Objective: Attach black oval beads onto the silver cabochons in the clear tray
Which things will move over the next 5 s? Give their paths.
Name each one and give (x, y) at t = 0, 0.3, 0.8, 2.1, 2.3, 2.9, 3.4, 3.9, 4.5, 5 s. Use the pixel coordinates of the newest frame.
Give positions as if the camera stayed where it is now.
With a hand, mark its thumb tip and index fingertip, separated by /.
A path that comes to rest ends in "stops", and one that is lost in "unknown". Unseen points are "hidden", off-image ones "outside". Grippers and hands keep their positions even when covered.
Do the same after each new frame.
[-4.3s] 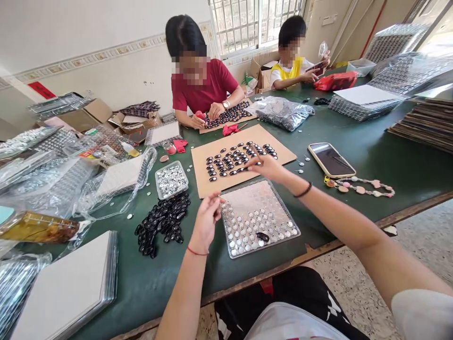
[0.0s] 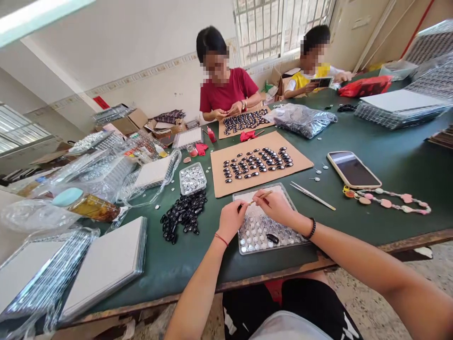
wooden picker stick: (260, 197) (267, 186) (267, 184) (269, 190) (263, 200) (261, 200) (263, 201) (264, 201) (263, 196) (258, 190)
black oval bead: (240, 207) (233, 199) (235, 201) (238, 205) (241, 205) (244, 203) stops
left hand: (247, 204)/(248, 207) (243, 197)/(243, 200) (247, 198)/(247, 196) (248, 203)/(245, 204) (250, 204)/(248, 203) (251, 207)/(249, 201) (251, 208)/(250, 201) (252, 208)/(251, 201) (255, 209)/(253, 204) (253, 206)/(252, 198)
right hand: (255, 197)/(256, 204) (260, 186)/(260, 195) (262, 183)/(261, 191) (261, 191)/(260, 194) (256, 198)/(255, 202) (255, 202)/(254, 205) (255, 203)/(255, 205) (255, 203)/(255, 205) (258, 193)/(260, 202) (251, 201)/(251, 199)

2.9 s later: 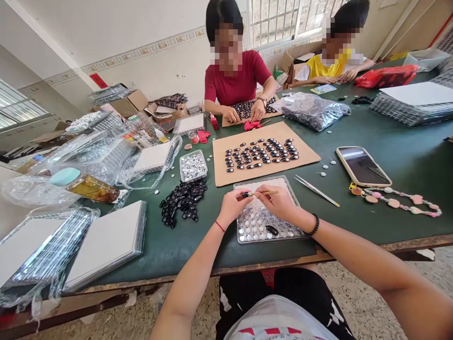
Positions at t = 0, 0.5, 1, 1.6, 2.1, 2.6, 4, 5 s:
wooden picker stick: (264, 193) (266, 193) (266, 194) (266, 188) (261, 182) (259, 178) (282, 141) (288, 156)
left hand: (252, 199)/(251, 193) (253, 200)/(251, 193) (254, 200)/(252, 193) (256, 201)/(255, 196) (255, 198)/(254, 190) (251, 191)/(253, 192) (242, 191)/(242, 189) (194, 200)/(192, 197)
right hand: (257, 194)/(256, 197) (257, 195)/(257, 198) (258, 195)/(257, 197) (262, 185)/(263, 195) (253, 193)/(253, 191) (251, 193)/(252, 189) (286, 146)/(282, 147) (292, 163)/(289, 166)

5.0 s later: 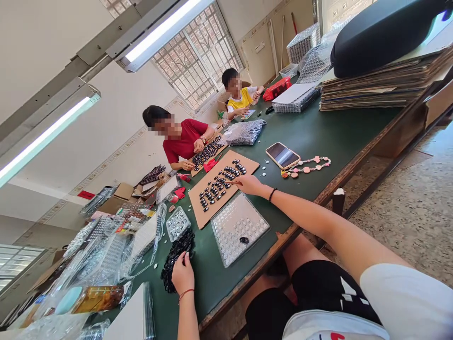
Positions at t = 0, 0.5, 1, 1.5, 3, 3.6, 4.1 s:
wooden picker stick: (232, 181) (240, 180) (245, 183) (250, 186) (218, 212) (223, 230) (222, 216)
black oval bead: hidden hidden hidden hidden (204, 244) (212, 239) (207, 237)
left hand: (186, 255)/(185, 254) (192, 251)/(190, 250) (198, 252)/(196, 253) (198, 252)/(193, 249) (205, 230)/(208, 231) (216, 234)/(219, 234) (210, 230)/(215, 225)
right hand: (237, 185)/(238, 187) (246, 181)/(246, 183) unknown

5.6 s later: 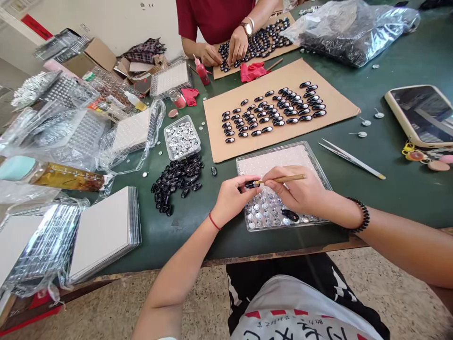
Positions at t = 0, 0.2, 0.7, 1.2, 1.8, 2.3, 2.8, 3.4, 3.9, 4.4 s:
wooden picker stick: (281, 179) (280, 178) (270, 157) (258, 131) (254, 130) (267, 157) (286, 160) (319, 142) (283, 174) (279, 186)
black oval bead: (251, 184) (252, 183) (256, 187) (248, 147) hidden hidden hidden hidden hidden hidden
black oval bead: hidden hidden hidden hidden (223, 184) (226, 184) (237, 179) (243, 180) (248, 181) (249, 183)
left hand: (262, 188)/(261, 179) (261, 188)/(261, 179) (266, 189)/(268, 183) (244, 179)/(242, 171) (230, 170)/(230, 158) (232, 166)/(230, 171) (252, 177)/(254, 171) (190, 152)/(196, 152) (260, 187)/(255, 179) (260, 187)/(257, 177)
right hand: (267, 182)/(264, 184) (267, 183)/(264, 185) (267, 166)/(274, 178) (251, 148)/(251, 144) (247, 137)/(250, 149) (256, 163)/(256, 169) (274, 164)/(269, 169) (304, 147)/(292, 151) (271, 179)/(265, 179) (267, 186)/(264, 186)

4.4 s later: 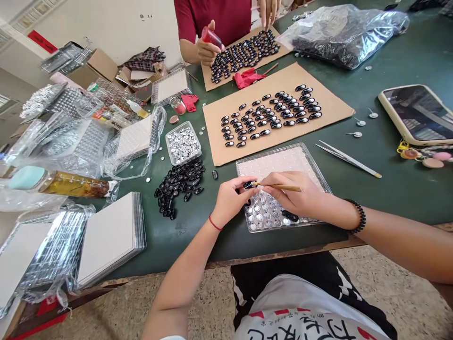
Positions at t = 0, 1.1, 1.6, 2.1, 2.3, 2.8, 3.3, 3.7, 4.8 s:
wooden picker stick: (277, 187) (264, 162) (258, 134) (244, 159) (248, 159) (250, 173) (264, 166) (269, 170) (270, 175)
black oval bead: (248, 201) hidden (246, 195) (227, 179) (229, 178) (232, 175) (227, 180) (237, 182) (239, 183)
black oval bead: (249, 185) (253, 182) (255, 142) stops
left hand: (259, 188)/(257, 179) (261, 193)/(253, 182) (252, 203)/(248, 195) (239, 178)/(239, 179) (235, 173)/(233, 178) (239, 175)/(239, 169) (238, 172)/(239, 175) (250, 185)/(245, 179) (250, 185)/(247, 178)
right hand: (266, 188)/(263, 187) (260, 176)/(260, 175) (258, 138)/(256, 140) (239, 166)/(243, 170) (243, 164)/(243, 169) (250, 178)/(244, 176) (256, 170)/(253, 172) (259, 175)/(255, 177) (260, 180)/(254, 181)

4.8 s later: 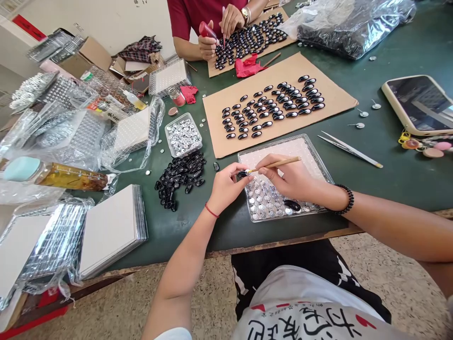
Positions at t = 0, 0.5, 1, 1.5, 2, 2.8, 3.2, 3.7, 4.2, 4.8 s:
wooden picker stick: (273, 165) (285, 143) (282, 143) (281, 154) (272, 171) (265, 179) (269, 145) (261, 146) (216, 88) (220, 83)
black oval bead: (241, 175) (220, 162) (228, 165) (237, 167) (242, 173) (241, 174) (252, 175) (254, 164) hidden hidden
left hand: (253, 177)/(249, 171) (227, 159)/(224, 154) (185, 146)/(185, 141) (247, 171)/(244, 163) (253, 178)/(251, 168) (248, 170)/(252, 168) (254, 172)/(254, 171) (243, 169)/(243, 163) (243, 180)/(241, 172) (232, 167)/(238, 170)
right hand: (263, 170)/(258, 171) (274, 145)/(271, 151) (271, 145)/(270, 151) (269, 159)/(264, 162) (263, 174)/(258, 173) (259, 181)/(255, 183) (265, 154)/(268, 169) (259, 161)/(254, 160) (224, 99)/(222, 99) (221, 93)/(227, 105)

